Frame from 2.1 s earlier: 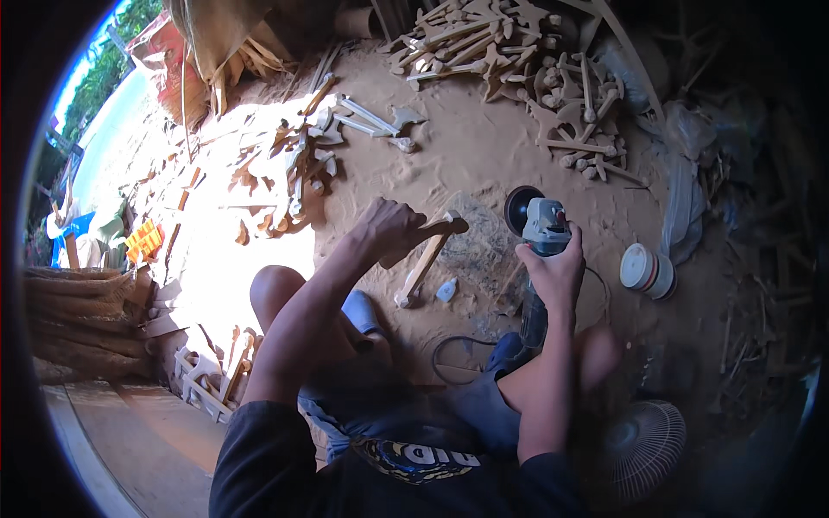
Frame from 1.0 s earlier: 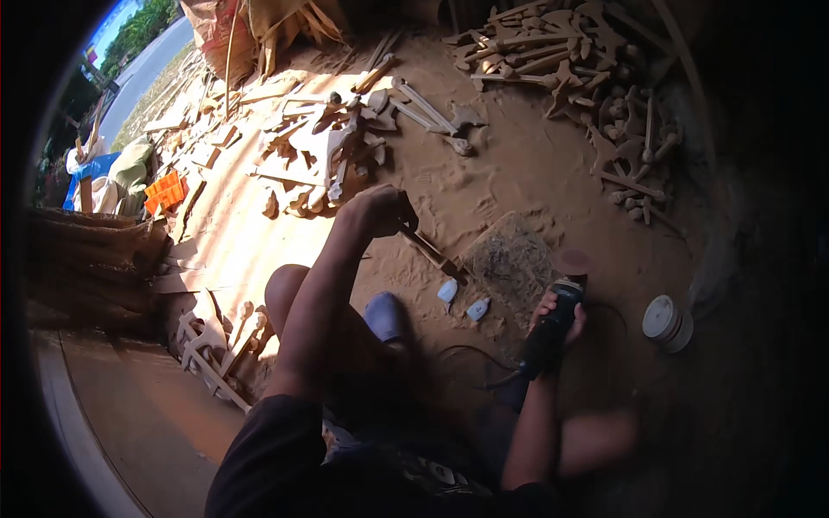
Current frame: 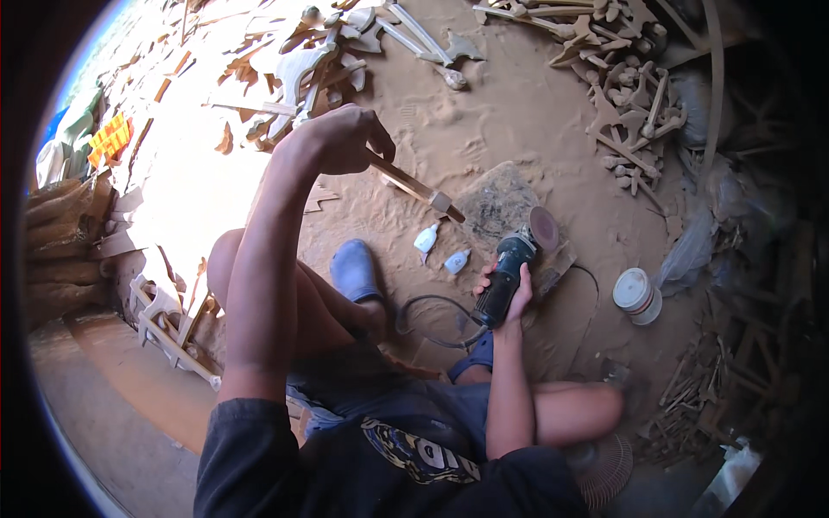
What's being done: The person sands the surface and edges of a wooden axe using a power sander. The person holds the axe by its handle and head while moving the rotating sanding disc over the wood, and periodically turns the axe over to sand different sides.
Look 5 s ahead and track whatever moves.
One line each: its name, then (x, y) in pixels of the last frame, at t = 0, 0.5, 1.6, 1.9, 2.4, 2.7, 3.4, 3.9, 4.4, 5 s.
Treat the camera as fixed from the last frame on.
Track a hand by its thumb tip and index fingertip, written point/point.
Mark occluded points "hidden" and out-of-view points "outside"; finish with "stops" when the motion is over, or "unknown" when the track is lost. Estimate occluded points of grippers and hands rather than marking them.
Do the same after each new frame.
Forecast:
wooden axe: (414, 189) (479, 209) (512, 220) (511, 220) (514, 222) (510, 225) (507, 241) (481, 235) (461, 228) (497, 205)
teal angle grinder with sanding disc: (510, 269) (543, 287) (586, 339) (569, 311) (551, 289) (554, 301) (538, 309) (555, 352) (579, 358) (588, 330)
left hand: (359, 156)/(393, 160) (503, 225)/(482, 202) (527, 233)/(520, 217) (526, 235)/(513, 221) (526, 230)/(511, 221) (524, 236)/(510, 224) (508, 243)/(496, 237) (476, 273)/(465, 234) (445, 243)/(434, 228) (450, 194)/(439, 202)
right hand: (527, 263)/(498, 256) (548, 282)/(536, 274) (605, 333)/(594, 315) (563, 295)/(583, 297) (532, 280)/(568, 279) (548, 275)/(565, 274) (542, 282)/(532, 284) (565, 329)/(556, 326) (580, 344)/(585, 339) (572, 327)/(600, 318)

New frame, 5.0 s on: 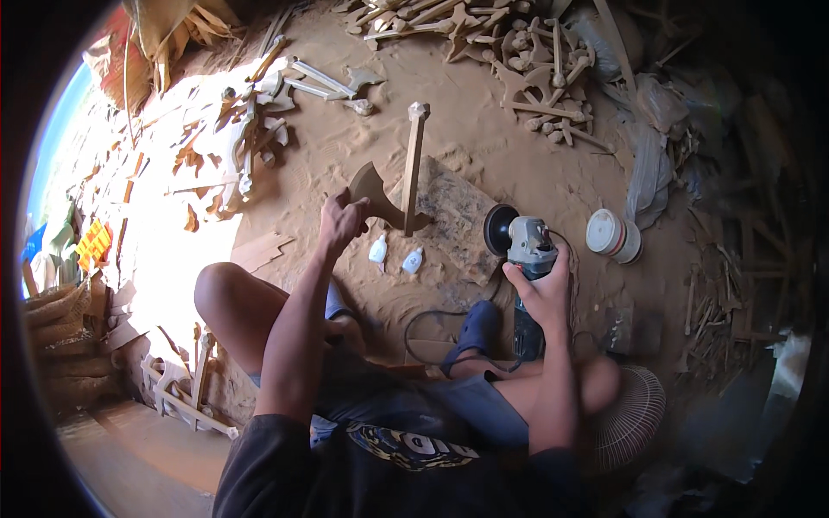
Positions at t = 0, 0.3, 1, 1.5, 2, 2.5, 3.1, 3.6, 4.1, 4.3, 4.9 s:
wooden axe: (409, 192) (409, 201) (411, 196) (411, 195) (412, 189) (408, 206) (411, 199) (412, 214) (390, 223) (398, 221) (390, 243)
teal angle grinder with sanding disc: (531, 264) (481, 262) (451, 256) (450, 248) (444, 227) (441, 206) (441, 181) (491, 203) (475, 225) (445, 226) (413, 256)
left hand: (365, 197)/(360, 207) (363, 196)/(356, 207) (381, 189)/(374, 192) (381, 188)/(374, 192) (381, 188)/(374, 192) (378, 193)/(373, 192) (374, 198)/(371, 188) (354, 224)/(349, 233) (348, 251)/(353, 269) (355, 247)/(358, 266) (357, 245)/(358, 257)
right hand: (509, 266)/(541, 249) (468, 274)/(502, 235) (441, 270)/(467, 229) (441, 262)/(468, 222) (435, 242)/(464, 204) (433, 223)/(459, 188) (435, 195)/(462, 161) (473, 213)/(508, 183) (460, 241)/(490, 194) (437, 247)/(456, 196) (414, 276)/(421, 221)

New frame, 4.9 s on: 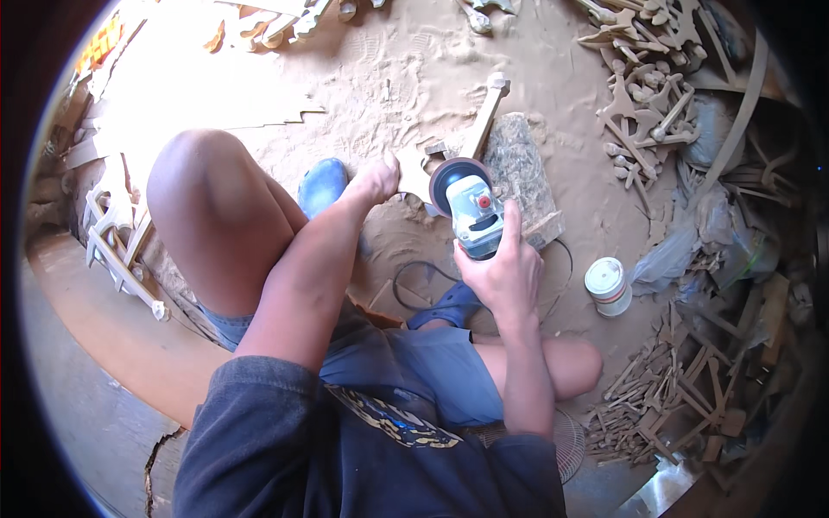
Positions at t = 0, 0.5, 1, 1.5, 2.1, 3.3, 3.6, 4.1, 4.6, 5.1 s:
wooden axe: (430, 175) (429, 178) (447, 188) (440, 191) (456, 188) (457, 174) (457, 175) (458, 168) (464, 164) (487, 189)
teal angle grinder with sanding disc: (478, 227) (471, 220) (493, 194) (479, 194) (496, 176) (510, 137) (510, 139) (528, 132) (627, 235) (656, 338)
left hand: (396, 158)/(386, 169) (397, 170)/(390, 168) (398, 165)/(390, 167) (396, 169)/(389, 166) (396, 170)/(390, 170) (387, 168)/(383, 159) (385, 166)/(382, 154) (393, 147)/(377, 159) (410, 144)/(372, 150) (428, 159)/(403, 171)
right hand: (464, 246)/(512, 198) (457, 240)/(506, 193) (473, 213)/(524, 169) (463, 214)/(511, 170) (480, 194)/(526, 154) (494, 155)/(537, 127) (495, 155)/(539, 126) (514, 145)/(557, 126) (613, 219)/(645, 224) (676, 326)/(680, 327)

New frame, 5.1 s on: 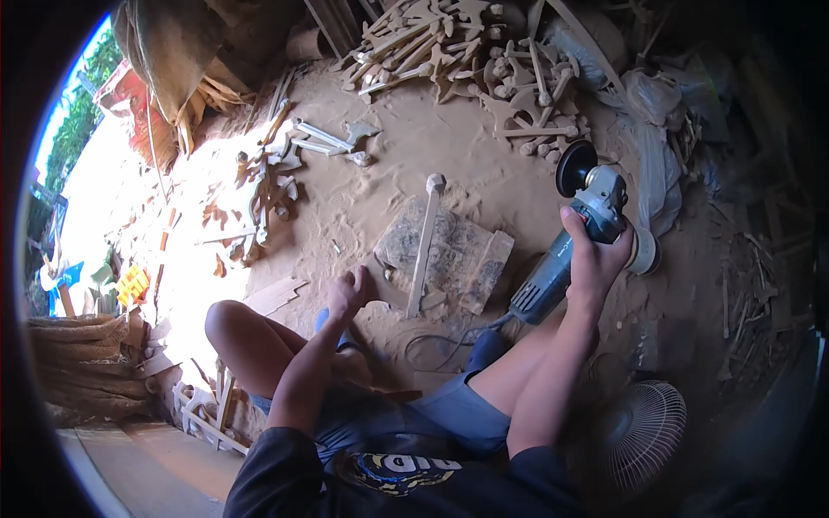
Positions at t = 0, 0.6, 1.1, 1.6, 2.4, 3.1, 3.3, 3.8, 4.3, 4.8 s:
wooden axe: (422, 262) (413, 257) (408, 246) (407, 253) (345, 126) (395, 129) (416, 125) (373, 127) (399, 162) (434, 198)
teal angle grinder with sanding disc: (578, 236) (621, 280) (636, 274) (625, 277) (605, 267) (595, 261) (595, 261) (601, 268) (606, 267) (609, 273)
left hand: (364, 271)/(361, 290) (379, 274)/(381, 255) (405, 246)/(420, 241) (371, 274)/(368, 266) (329, 161)/(364, 157) (385, 189)/(385, 145) (393, 196)/(385, 153) (371, 170)/(392, 162) (392, 210)/(414, 165) (401, 228)/(423, 226)
right hand: (569, 207)/(599, 202) (635, 252)/(653, 255) (638, 250)/(659, 254) (643, 250)/(647, 250) (624, 243)/(630, 240) (614, 227)/(616, 228) (619, 231)/(621, 232) (626, 239)/(624, 238) (628, 242)/(628, 236) (638, 262)/(632, 232)

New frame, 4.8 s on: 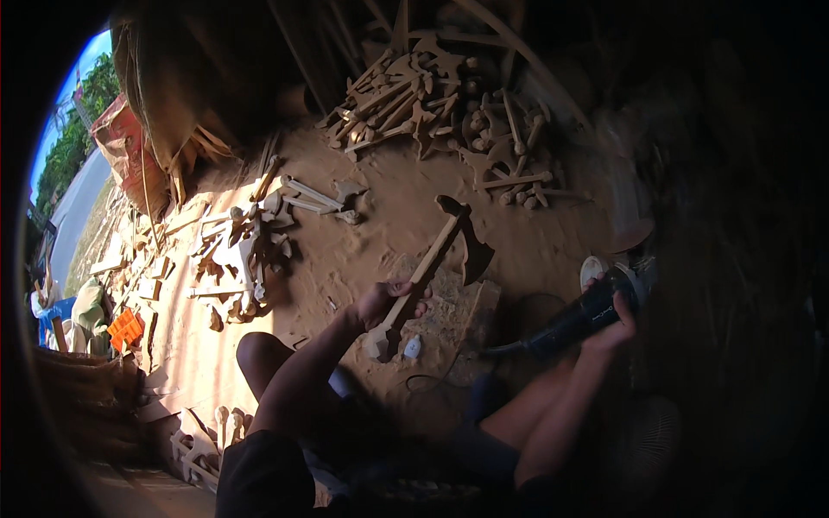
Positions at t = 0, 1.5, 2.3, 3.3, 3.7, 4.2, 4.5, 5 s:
wooden axe: (434, 256) (400, 302) (399, 307) stops
teal angle grinder with sanding disc: (593, 308) (416, 290) (424, 301) (432, 302) (423, 306) (421, 300) (429, 296) (425, 307)
left hand: (405, 285)/(424, 282) (380, 322)/(378, 314) (382, 325)/(381, 328) (386, 330)/(384, 339) (386, 331)/(384, 341) (381, 335)/(380, 343) (386, 337)/(383, 343) (380, 327)/(378, 327)
right hand: (617, 295)/(611, 269) (414, 308)/(432, 269) (416, 319)/(439, 281) (424, 322)/(447, 281) (420, 327)/(439, 286) (414, 320)/(435, 281) (417, 318)/(442, 280) (423, 326)/(440, 284)

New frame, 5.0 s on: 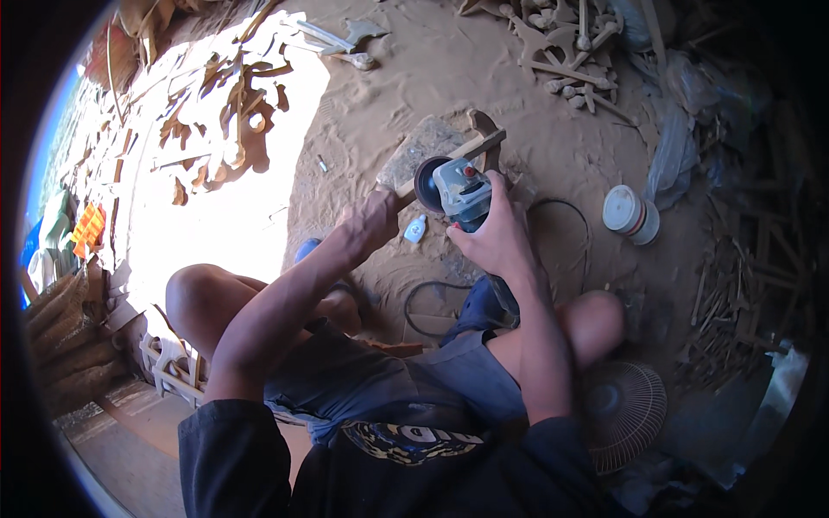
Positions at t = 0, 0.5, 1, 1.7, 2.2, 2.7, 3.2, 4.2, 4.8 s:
wooden axe: (416, 189) (422, 191) (429, 91) outside outside (381, 120) (421, 156) (419, 154) (405, 151)
teal angle grinder with sanding disc: (465, 201) (471, 211) (596, 212) (655, 252) (648, 263) (632, 257) (487, 252) (469, 247) (466, 233)
left hand: (389, 209)/(386, 208) (394, 205)/(384, 204) (405, 169)/(385, 169) (326, 40)/(387, 62) (304, 6)/(351, 28) (385, 69)/(394, 65) (413, 121)/(410, 114) (406, 122)/(402, 126) (397, 128)/(398, 129)
right hand: (458, 227)/(490, 175) (466, 235)/(498, 184) (563, 224)/(620, 196) (675, 240)/(685, 234) (695, 261)/(679, 247) (658, 251)/(643, 231) (485, 232)/(484, 227) (459, 221)/(477, 205) (452, 216)/(461, 202)

